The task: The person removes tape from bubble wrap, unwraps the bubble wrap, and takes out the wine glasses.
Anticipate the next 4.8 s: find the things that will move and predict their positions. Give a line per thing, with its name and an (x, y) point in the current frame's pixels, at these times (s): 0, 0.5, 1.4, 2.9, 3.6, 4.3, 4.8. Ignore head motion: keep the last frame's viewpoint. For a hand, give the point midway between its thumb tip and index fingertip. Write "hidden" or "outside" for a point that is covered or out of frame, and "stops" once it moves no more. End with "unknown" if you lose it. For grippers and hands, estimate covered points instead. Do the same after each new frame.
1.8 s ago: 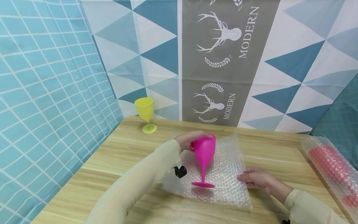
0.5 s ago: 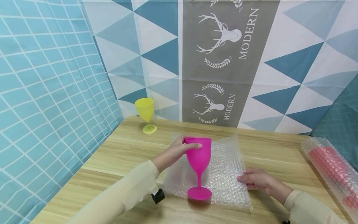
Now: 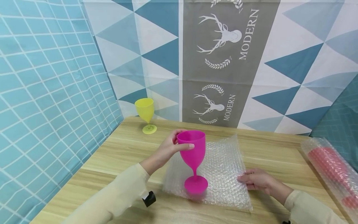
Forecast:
magenta plastic wine glass: (194, 158) (178, 145) (163, 126) (163, 120) stops
left hand: (187, 139) (170, 128) (153, 111) (158, 109) (158, 126) (166, 144) (168, 162)

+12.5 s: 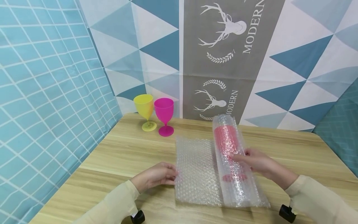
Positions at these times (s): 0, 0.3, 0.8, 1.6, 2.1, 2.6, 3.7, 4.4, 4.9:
red plastic wine glass: (230, 151) (226, 154) (224, 156) (223, 157) (221, 157) (222, 158) (222, 157) (220, 156) (219, 156)
clear bubble wrap sheet: (232, 161) (228, 163) (226, 165) (225, 167) (223, 167) (224, 167) (225, 168) (222, 167) (220, 166)
left hand: (176, 176) (176, 176) (177, 177) (177, 156) (198, 151) (212, 161) (219, 161) (217, 165) (212, 163)
right hand: (233, 159) (230, 161) (225, 166) (225, 165) (226, 163) (231, 156) (222, 143) stops

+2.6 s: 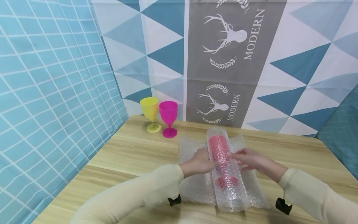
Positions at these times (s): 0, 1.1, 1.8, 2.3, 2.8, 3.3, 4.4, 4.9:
right hand: (232, 156) (223, 144) (222, 146) (224, 145) (221, 143) (222, 144) (226, 143) (227, 142)

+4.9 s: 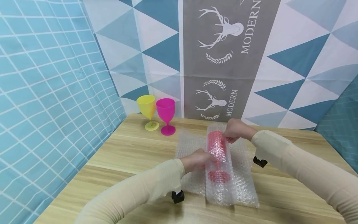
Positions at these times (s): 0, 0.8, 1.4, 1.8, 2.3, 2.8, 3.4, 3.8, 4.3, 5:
clear bubble wrap sheet: (219, 163) (220, 163) (223, 163) (226, 163) (228, 165) (229, 165) (229, 166) (229, 166) (228, 165) (223, 166)
left hand: (211, 161) (214, 163) (215, 161) (216, 161) (214, 162) (214, 161) (209, 158) (214, 149) (226, 165) (213, 159)
right hand: (225, 139) (230, 139) (234, 137) (239, 137) (244, 140) (245, 158) (250, 177) (249, 179) (243, 182) (241, 184)

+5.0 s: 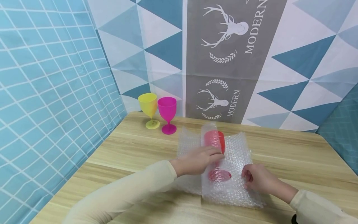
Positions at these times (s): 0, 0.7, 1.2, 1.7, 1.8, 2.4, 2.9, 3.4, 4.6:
clear bubble wrap sheet: (225, 166) (221, 168) (215, 168) (211, 167) (211, 167) (212, 167) stops
left hand: (215, 160) (200, 161) (185, 161) (174, 164) (172, 165) (171, 170) (170, 170) (171, 170) (196, 148)
right hand: (243, 185) (243, 186) (243, 185) (243, 185) (243, 186) (245, 185) (252, 184) (250, 181) (248, 183)

